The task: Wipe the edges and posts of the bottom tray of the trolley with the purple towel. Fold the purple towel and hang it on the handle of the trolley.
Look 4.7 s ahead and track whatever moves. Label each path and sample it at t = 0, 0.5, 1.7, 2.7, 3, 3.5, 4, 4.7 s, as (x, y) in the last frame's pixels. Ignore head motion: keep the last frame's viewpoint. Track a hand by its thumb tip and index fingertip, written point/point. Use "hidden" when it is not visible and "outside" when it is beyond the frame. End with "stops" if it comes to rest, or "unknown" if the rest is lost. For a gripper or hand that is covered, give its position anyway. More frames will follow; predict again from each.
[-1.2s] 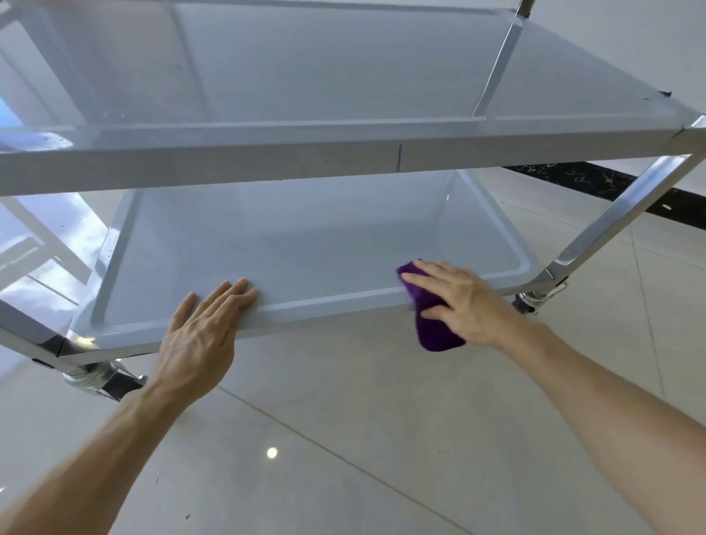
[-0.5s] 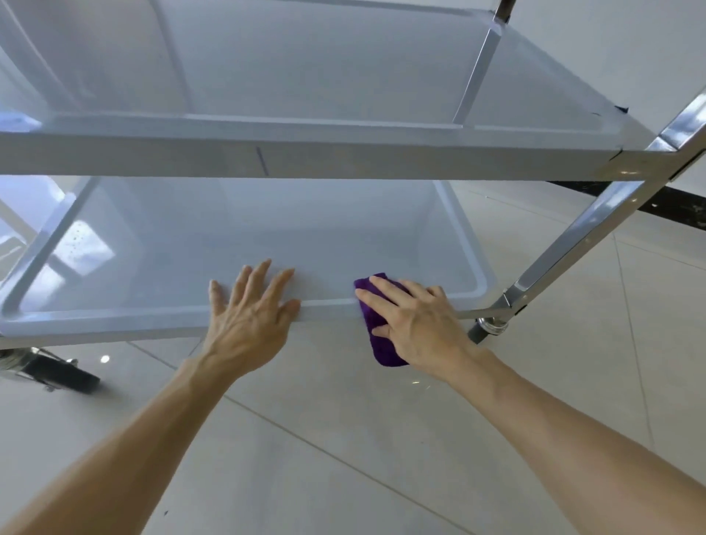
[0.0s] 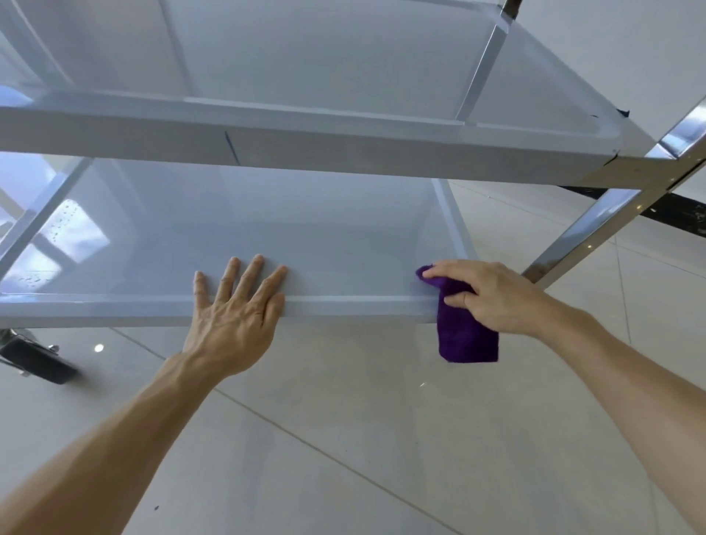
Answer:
purple towel: (463, 318) (439, 234) (436, 304) (342, 371) (306, 303) outside stops
three-tier steel trolley: (292, 143) (292, 143) (292, 143) (292, 143) (292, 143) (292, 143) (323, 127) (451, 84)
left hand: (277, 292)/(279, 260) (279, 293)/(282, 260) (274, 301)/(273, 268) outside/(79, 63) unknown
right hand: (448, 297)/(424, 271) (413, 247)/(430, 215) (465, 322)/(437, 293) (494, 164)/(472, 134) unknown

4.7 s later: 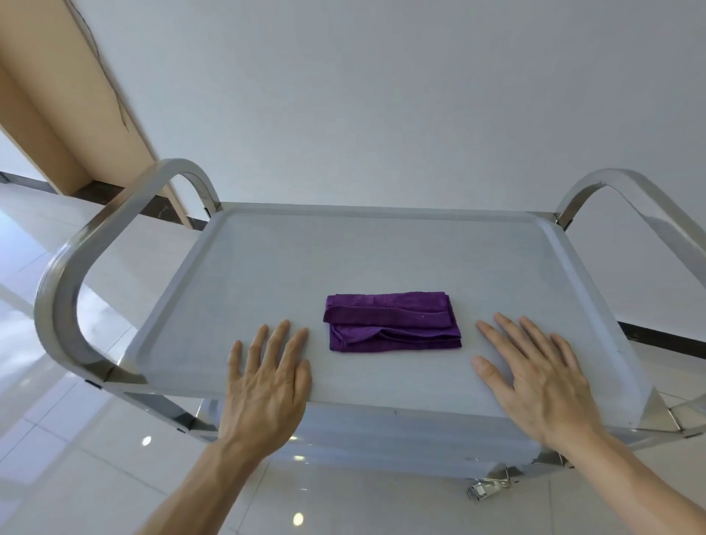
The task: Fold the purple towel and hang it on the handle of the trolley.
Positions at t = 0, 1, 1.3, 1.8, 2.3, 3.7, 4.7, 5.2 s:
purple towel: (392, 322) (392, 322) (392, 322) (392, 322) (392, 322) (486, 89) (338, 82) (339, 122)
three-tier steel trolley: (383, 320) (462, 262) (475, 247) (481, 227) (489, 206) stops
left hand: (298, 361)/(301, 321) (411, 250)/(411, 230) (429, 230)/(425, 219) (441, 211)/(435, 206) (452, 195)/(447, 185) outside/(517, 2) (291, 18)/(294, 22) (299, 83)/(299, 88)
right hand: (483, 358)/(484, 322) (562, 259)/(559, 238) (570, 238)/(566, 225) (572, 228)/(572, 220) (564, 206)/(568, 208) (514, 54)/(511, 57) (404, 52)/(402, 59) (388, 104)/(392, 109)

